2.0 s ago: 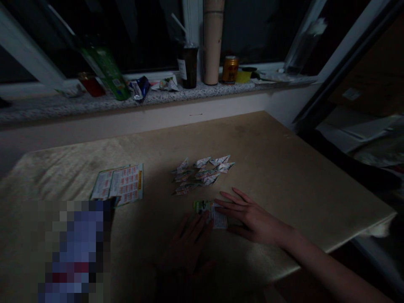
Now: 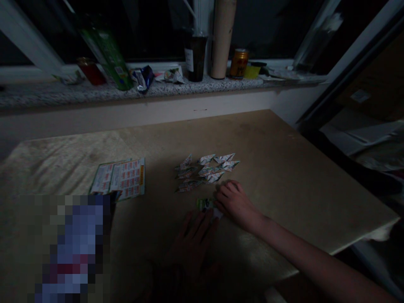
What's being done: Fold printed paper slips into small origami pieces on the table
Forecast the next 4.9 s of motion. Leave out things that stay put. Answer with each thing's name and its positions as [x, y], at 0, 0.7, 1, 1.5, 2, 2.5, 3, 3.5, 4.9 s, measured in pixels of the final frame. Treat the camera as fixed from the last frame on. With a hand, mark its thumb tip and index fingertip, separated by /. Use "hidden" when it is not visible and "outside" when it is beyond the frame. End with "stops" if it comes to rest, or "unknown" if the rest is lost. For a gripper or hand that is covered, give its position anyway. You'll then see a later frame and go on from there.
left hand: [221, 261]/[220, 220] [211, 255]/[215, 218] [214, 259]/[219, 222] [217, 255]/[219, 221] [216, 257]/[217, 224] [218, 259]/[218, 226] [214, 258]/[220, 227] [218, 262]/[222, 224] [224, 255]/[223, 221]
right hand: [215, 202]/[217, 201] [218, 202]/[215, 203] [217, 202]/[215, 202] [227, 233]/[216, 215] [227, 244]/[218, 218] [228, 242]/[217, 222] [234, 235]/[221, 217] [229, 234]/[220, 217] [232, 223]/[227, 204]

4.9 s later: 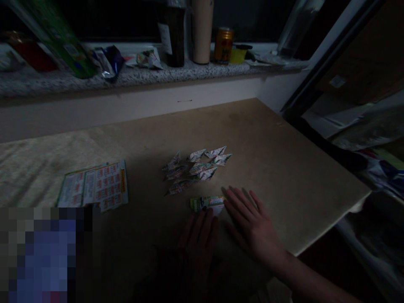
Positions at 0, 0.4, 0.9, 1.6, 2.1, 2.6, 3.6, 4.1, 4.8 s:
left hand: [224, 255]/[220, 221] [223, 256]/[221, 220] [226, 256]/[221, 219] [226, 259]/[220, 220] [226, 267]/[221, 221] [226, 269]/[220, 222] [225, 267]/[220, 225] [224, 258]/[215, 225] [227, 260]/[218, 220]
right hand: [230, 221]/[223, 202] [229, 223]/[222, 202] [229, 214]/[224, 197] [218, 204]/[209, 197] [216, 204]/[209, 200] [217, 211]/[207, 202] [217, 234]/[205, 209] [218, 237]/[205, 212] [218, 238]/[207, 210]

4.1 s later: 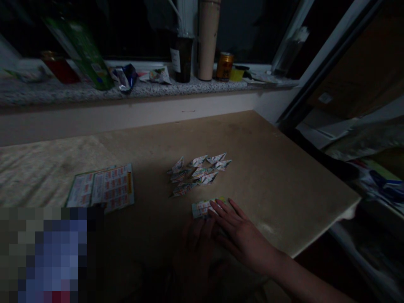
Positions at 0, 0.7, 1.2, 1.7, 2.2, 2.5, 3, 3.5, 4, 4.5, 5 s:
left hand: [225, 259]/[216, 227] [228, 261]/[219, 222] [226, 260]/[219, 219] [227, 260]/[221, 218] [224, 251]/[212, 214] [222, 247]/[207, 212] [223, 245]/[207, 212] [218, 244]/[203, 207] [221, 246]/[212, 210] [220, 245]/[208, 210] [216, 242]/[204, 209]
right hand: [219, 238]/[207, 214] [219, 239]/[209, 212] [219, 240]/[211, 209] [219, 239]/[215, 206] [219, 240]/[215, 206] [219, 238]/[214, 207] [219, 230]/[210, 207] [217, 231]/[209, 208] [217, 229]/[209, 207] [220, 229]/[216, 205] [221, 226]/[221, 203]

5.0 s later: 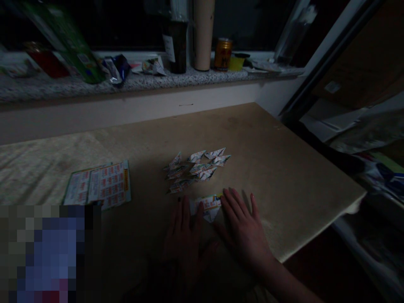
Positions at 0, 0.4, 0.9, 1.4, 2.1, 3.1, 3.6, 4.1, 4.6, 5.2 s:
green and white printed paper slip: [208, 206] [208, 207] [208, 207] [213, 211] [213, 216] [212, 214] [208, 194] [200, 184] [202, 189] [200, 192]
left hand: [214, 237]/[201, 205] [210, 236]/[193, 207] [209, 235]/[194, 204] [208, 232]/[211, 207] [208, 232]/[210, 209] [202, 219]/[210, 210] [205, 197]/[202, 200] [198, 188]/[201, 185] [202, 188]/[206, 186] [198, 190]/[199, 189]
right hand: [218, 222]/[219, 199] [218, 223]/[221, 199] [220, 222]/[220, 199] [225, 222]/[219, 201] [220, 226]/[211, 209] [219, 220]/[211, 213] [212, 202]/[217, 204] [205, 183]/[210, 188] [213, 184]/[212, 200] [211, 185]/[208, 195]

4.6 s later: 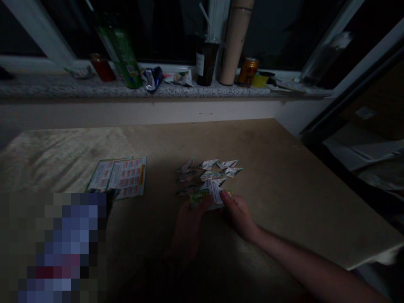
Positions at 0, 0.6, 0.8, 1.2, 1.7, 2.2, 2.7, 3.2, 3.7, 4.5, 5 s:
green and white printed paper slip: [211, 196] [209, 199] [210, 200] [210, 200] [208, 199] [215, 202] [213, 202] [215, 202] [216, 202] [218, 201] [222, 202]
left hand: [212, 195]/[215, 194] [208, 197]/[209, 195] [208, 198]/[207, 198] [209, 199]/[206, 201] [209, 201]/[206, 205] [210, 202]/[215, 206] [208, 202]/[213, 209] [201, 201]/[204, 207] [200, 199]/[205, 196] [199, 201]/[206, 205] [212, 201]/[220, 211]
right hand: [223, 193]/[219, 209] [221, 194]/[216, 203] [220, 194]/[214, 202] [222, 197]/[222, 217] [217, 208]/[225, 220] [222, 199]/[233, 214] [222, 198]/[236, 211] [225, 197]/[234, 212] [227, 192]/[231, 207] [226, 192]/[237, 207] [228, 190]/[237, 206]

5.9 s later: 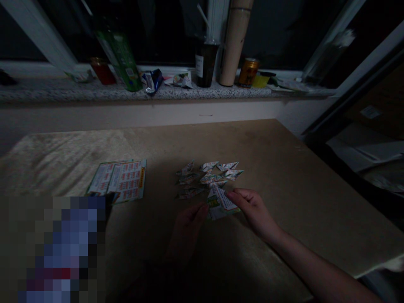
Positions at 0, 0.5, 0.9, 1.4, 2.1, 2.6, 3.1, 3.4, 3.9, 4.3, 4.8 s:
green and white printed paper slip: [220, 204] [219, 203] [217, 203] [218, 202] [218, 201] [219, 199] [219, 213] [216, 222] stops
left hand: [210, 205]/[217, 206] [211, 206]/[217, 203] [209, 203]/[215, 204] [208, 204]/[214, 200] [208, 203]/[213, 198] [206, 202]/[210, 197] [206, 214]/[207, 212] [204, 223]/[205, 215] [201, 230]/[205, 226] [207, 235]/[210, 228] [209, 232]/[211, 227]
right hand: [228, 194]/[238, 210] [227, 194]/[238, 210] [226, 196]/[238, 211] [227, 195]/[236, 210] [227, 194]/[246, 206] [229, 190]/[240, 203] [231, 206]/[241, 218] [228, 215]/[237, 227] [226, 222]/[228, 223] [229, 235]/[231, 229] [231, 241]/[226, 228]

